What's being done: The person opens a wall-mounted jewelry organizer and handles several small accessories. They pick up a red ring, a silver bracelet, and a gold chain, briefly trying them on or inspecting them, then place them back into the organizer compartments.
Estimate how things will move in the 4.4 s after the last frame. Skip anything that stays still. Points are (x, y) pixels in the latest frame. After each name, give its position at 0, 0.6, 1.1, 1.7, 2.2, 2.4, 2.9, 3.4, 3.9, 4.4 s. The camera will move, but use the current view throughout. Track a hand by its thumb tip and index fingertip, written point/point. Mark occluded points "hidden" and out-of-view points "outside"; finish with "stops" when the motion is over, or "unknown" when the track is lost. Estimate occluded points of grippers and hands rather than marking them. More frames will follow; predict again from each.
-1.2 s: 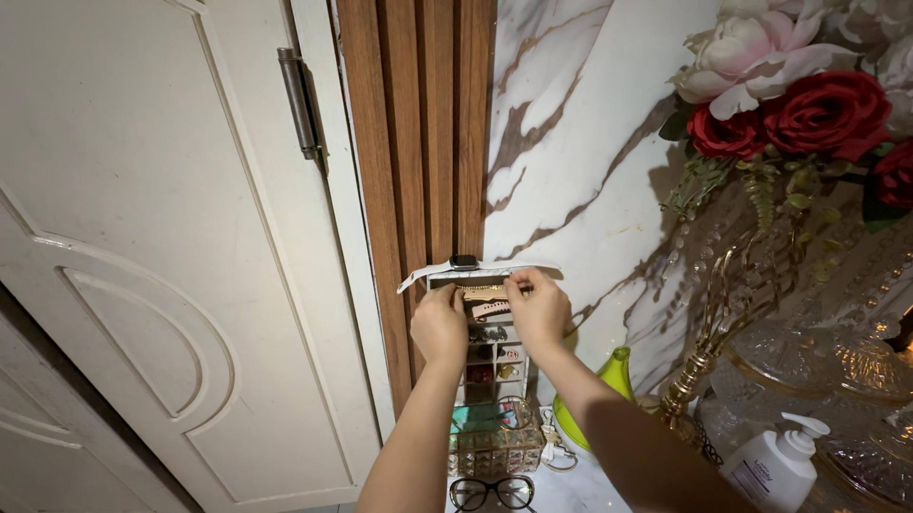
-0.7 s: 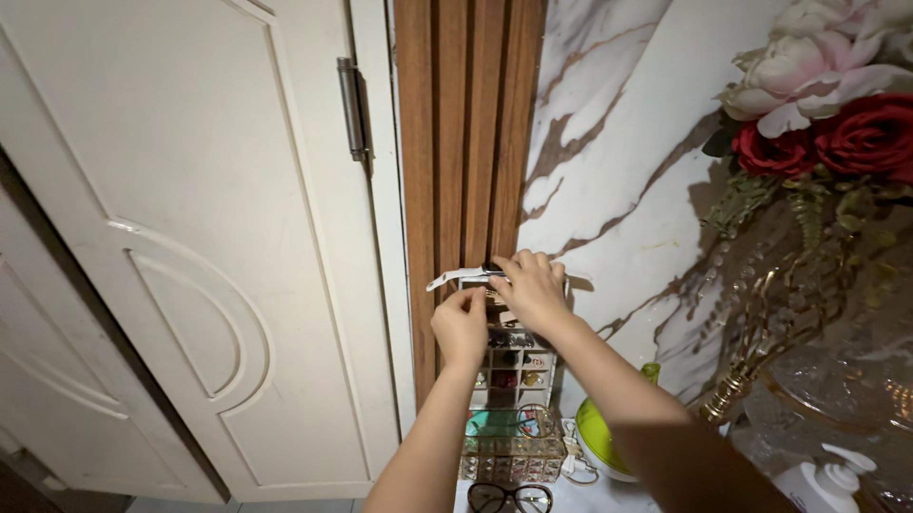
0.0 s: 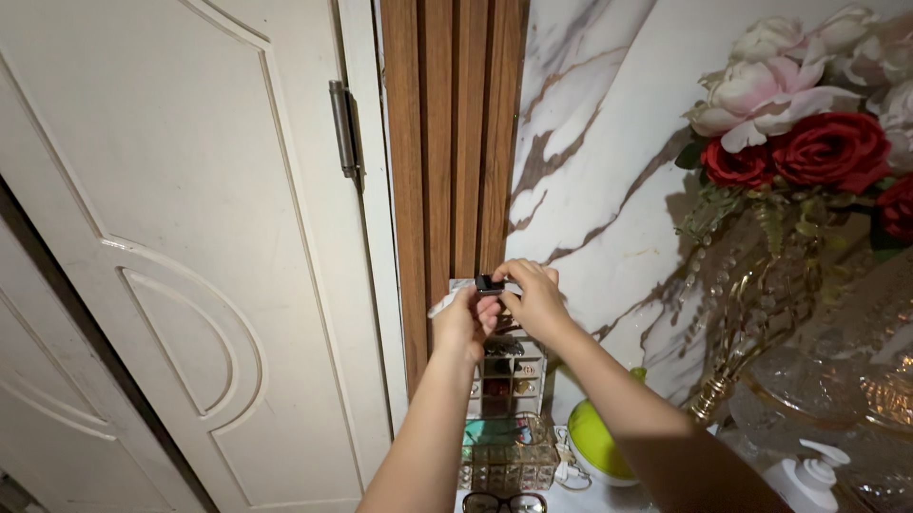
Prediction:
left hand: (473, 290)/(483, 292) (471, 291)/(465, 282) (455, 277)/(448, 275) (453, 284)/(428, 287) (449, 319)/(425, 317) (468, 350)/(471, 357) (425, 360)/(472, 325) (495, 375)/(494, 325) (500, 470)/(486, 407) (487, 510)/(484, 437)
right hand: (503, 292)/(500, 279) (505, 322)/(502, 288) (523, 290)/(520, 274) (523, 298)/(521, 282) (538, 318)/(538, 309) (534, 364)/(533, 351) (611, 330)/(568, 317) (524, 374)/(548, 345) (501, 471)/(527, 418) (522, 498)/(560, 446)

